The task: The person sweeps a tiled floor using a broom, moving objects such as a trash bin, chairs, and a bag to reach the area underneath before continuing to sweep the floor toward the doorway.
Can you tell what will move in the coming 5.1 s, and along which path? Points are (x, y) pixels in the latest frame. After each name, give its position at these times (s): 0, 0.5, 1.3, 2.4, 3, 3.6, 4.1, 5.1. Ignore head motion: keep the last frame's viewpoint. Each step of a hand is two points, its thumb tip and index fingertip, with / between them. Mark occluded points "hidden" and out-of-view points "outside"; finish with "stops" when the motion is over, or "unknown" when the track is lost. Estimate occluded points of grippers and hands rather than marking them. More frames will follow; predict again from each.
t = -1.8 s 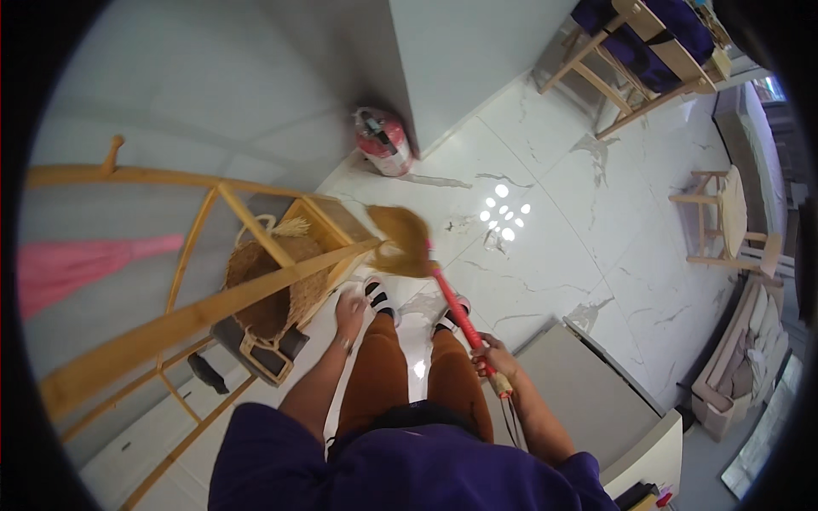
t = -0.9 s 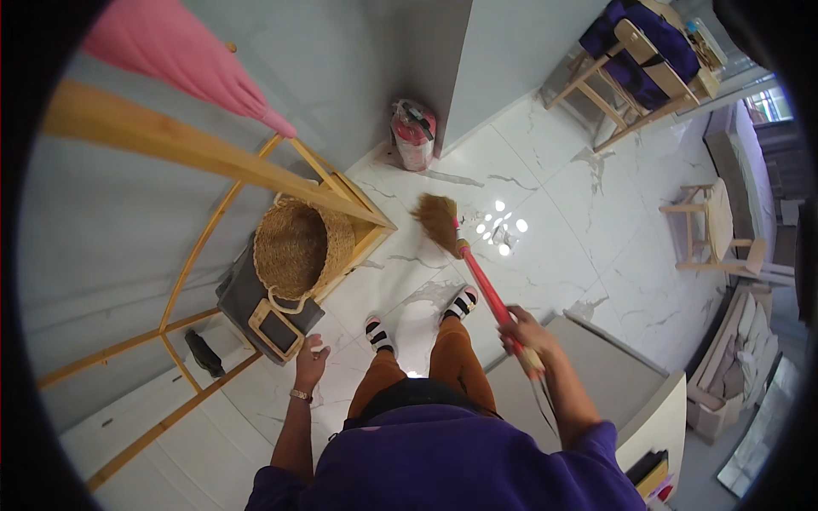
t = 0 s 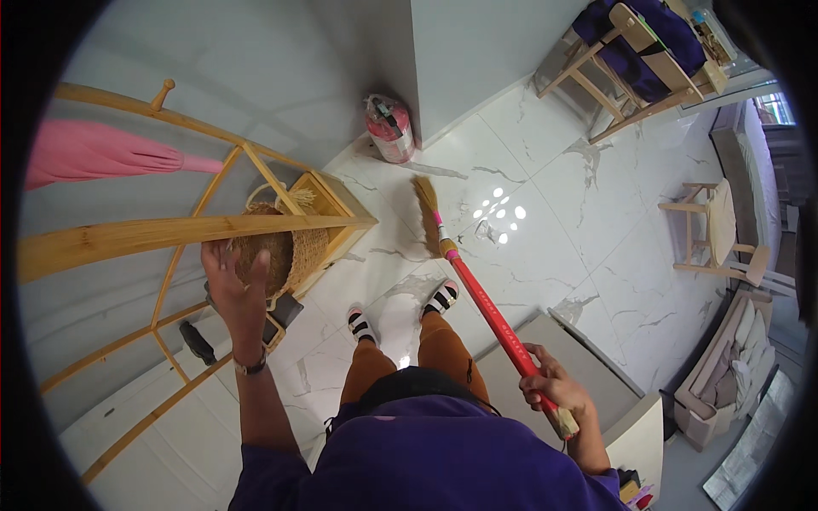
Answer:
red-handled straw broom: (468, 278) (395, 203) (413, 322) (208, 307) (242, 321) (252, 320) (269, 483) (408, 442)
wooden clothes rack: (217, 262) (217, 262) (217, 262) (204, 261) (205, 275) (200, 276) (253, 222) (253, 222)
left hand: (254, 251)/(223, 229) (235, 211)/(245, 211) (195, 394)/(195, 408) (176, 370)/(199, 380) (183, 368)/(204, 373) (184, 362)/(203, 368) (246, 364)/(256, 364) (322, 289)/(323, 287)
right hand: (525, 383)/(520, 350) (450, 262)/(441, 245) (505, 360)/(490, 347) (148, 231)/(166, 221) (153, 262)/(167, 246) (139, 296)/(158, 243) outside (361, 458)/(382, 448)

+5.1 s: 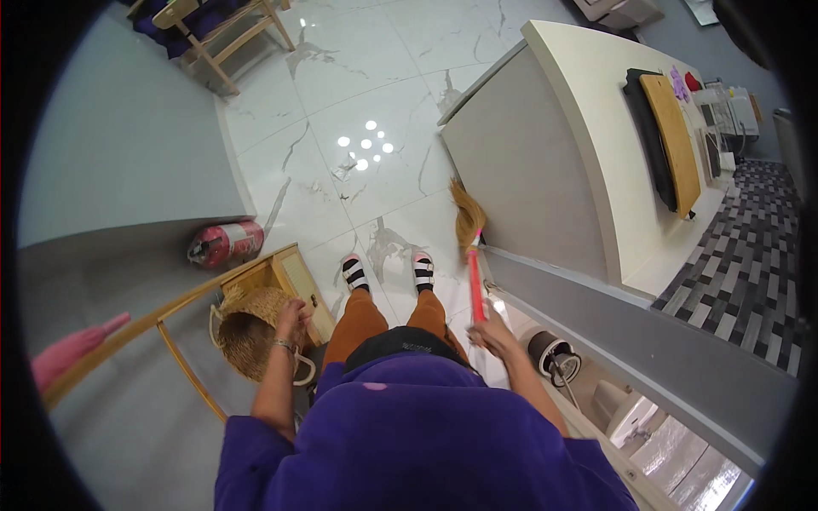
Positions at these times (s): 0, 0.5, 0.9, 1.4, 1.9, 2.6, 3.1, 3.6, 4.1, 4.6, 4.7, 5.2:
red-handled straw broom: (474, 271) (376, 232) (383, 250) (396, 280) (390, 295) (487, 369) (438, 194) (353, 152) (383, 34) (325, 95) (331, 92) outside
left hand: (301, 299)/(304, 299) (284, 274)/(286, 274) (373, 249)/(382, 262) (413, 266)/(407, 271) (380, 263)/(374, 273) (408, 304)/(404, 306) (295, 218)/(297, 221) (286, 217)/(288, 219) (286, 183)/(289, 187) (319, 223)/(322, 228) (324, 233)/(327, 238) (330, 162)/(328, 163)
right hand: (473, 328)/(478, 303) (362, 269)/(366, 255) (400, 363)/(402, 307) (448, 408)/(457, 393) (445, 409)/(449, 392) (471, 472)/(478, 443) (426, 229)/(429, 228) (380, 200)/(379, 198) (416, 71)/(412, 63) (362, 106)/(361, 109) (375, 94)/(374, 98) outside

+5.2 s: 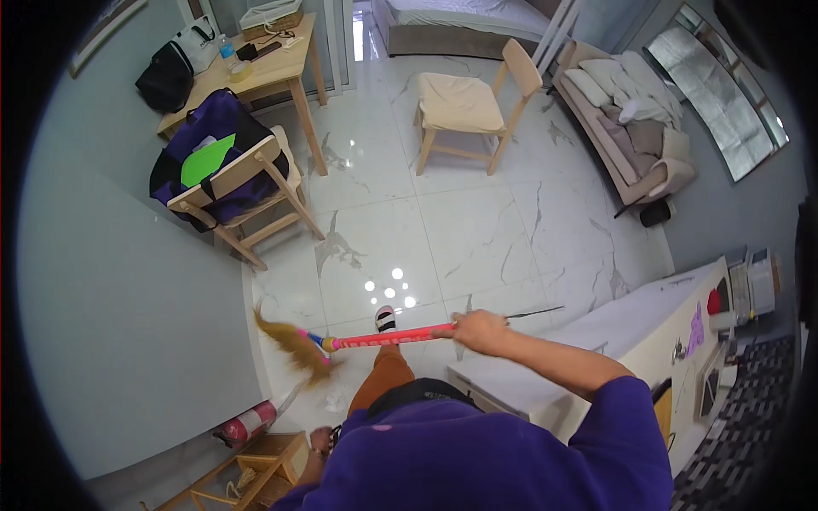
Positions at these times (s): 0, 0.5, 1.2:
red-handled straw broom: (362, 341) (465, 123) (465, 107)
left hand: (334, 431)/(332, 428) (335, 274)/(335, 275) (385, 261)/(382, 270)
right hand: (467, 340)/(448, 332) (532, 202)/(530, 185) (473, 136)/(475, 139)

